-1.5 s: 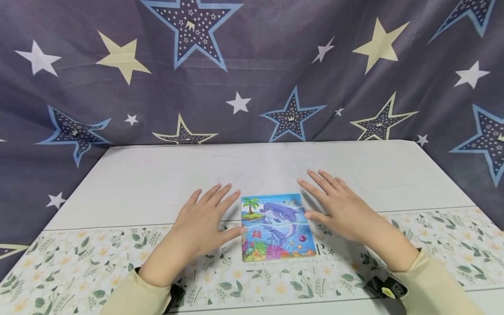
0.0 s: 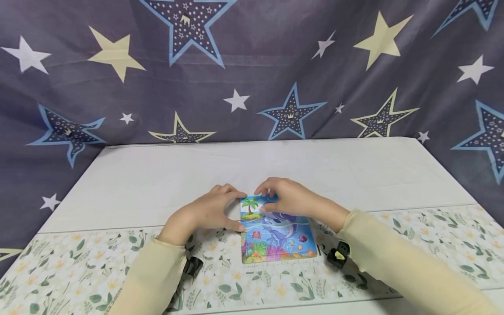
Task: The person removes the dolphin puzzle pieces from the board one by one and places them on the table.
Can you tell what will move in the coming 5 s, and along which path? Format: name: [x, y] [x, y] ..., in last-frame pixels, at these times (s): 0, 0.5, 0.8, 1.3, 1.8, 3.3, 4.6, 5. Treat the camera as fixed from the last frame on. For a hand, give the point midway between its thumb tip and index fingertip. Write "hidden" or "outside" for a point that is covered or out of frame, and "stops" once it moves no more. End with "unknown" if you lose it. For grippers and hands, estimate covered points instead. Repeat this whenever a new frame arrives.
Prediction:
palm tree puzzle piece: [251, 207] [251, 208] [253, 207] [253, 207] [252, 206] [261, 201] [312, 175] [312, 171]
right hand: [253, 203] [249, 209] [248, 210] [248, 208] [247, 207] [259, 195] [307, 166] [307, 162]

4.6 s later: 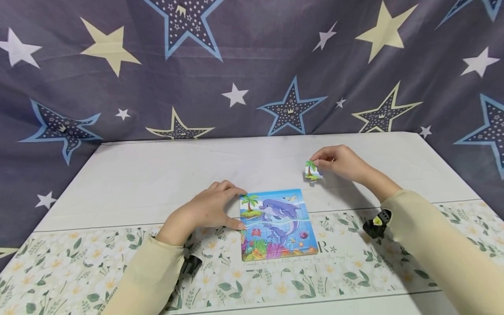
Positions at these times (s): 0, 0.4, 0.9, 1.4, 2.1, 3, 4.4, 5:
right hand: [307, 162] [307, 159] [307, 161] [304, 162] [280, 181] [257, 208] [255, 202] [264, 195]

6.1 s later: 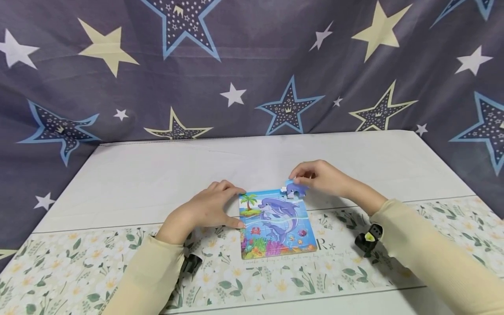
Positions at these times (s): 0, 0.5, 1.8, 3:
dolphin head puzzle piece: [295, 190] [306, 184] [331, 170] [333, 167]
right hand: [287, 181] [298, 176] [324, 160] [327, 162]

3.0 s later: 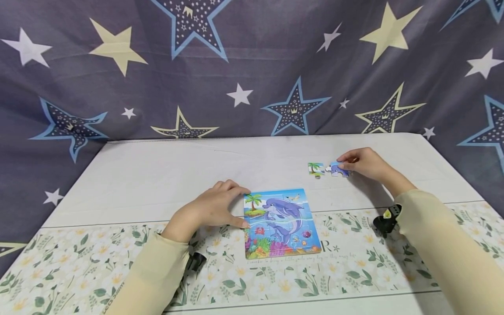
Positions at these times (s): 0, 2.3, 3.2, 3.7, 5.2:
right hand: [332, 164] [284, 203] [282, 209] [282, 210] [280, 203]

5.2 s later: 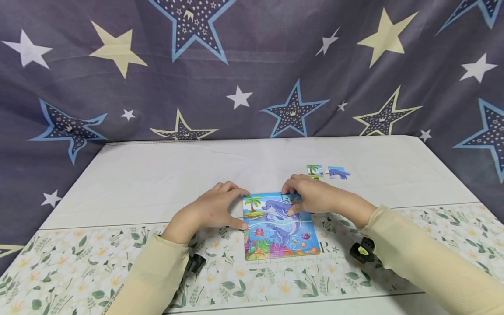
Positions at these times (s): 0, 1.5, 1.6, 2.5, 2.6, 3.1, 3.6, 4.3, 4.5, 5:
dolphin back and sky puzzle piece: [294, 200] [314, 196] [320, 194] [356, 182] [357, 181] [360, 176] stops
right hand: [279, 204] [305, 186] [310, 184] [344, 172] [346, 170] [351, 166] [350, 164] [349, 166] [348, 165] [335, 170]

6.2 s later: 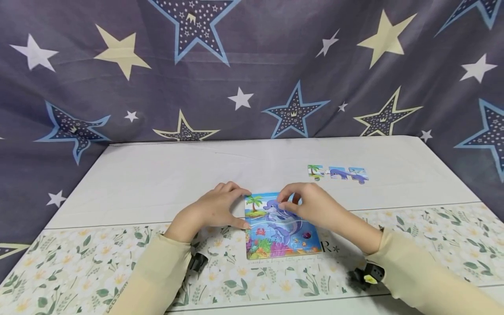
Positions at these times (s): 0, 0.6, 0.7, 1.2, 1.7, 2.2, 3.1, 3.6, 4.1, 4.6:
blue water and shoreline puzzle piece: [258, 224] [258, 224] [258, 224] [257, 223] [259, 221] [258, 221] [267, 216] [291, 201] [306, 185] [314, 181]
right hand: [274, 205] [258, 217] [258, 219] [256, 221] [257, 221] [258, 216] [268, 210] [290, 196] [306, 181] [313, 177]

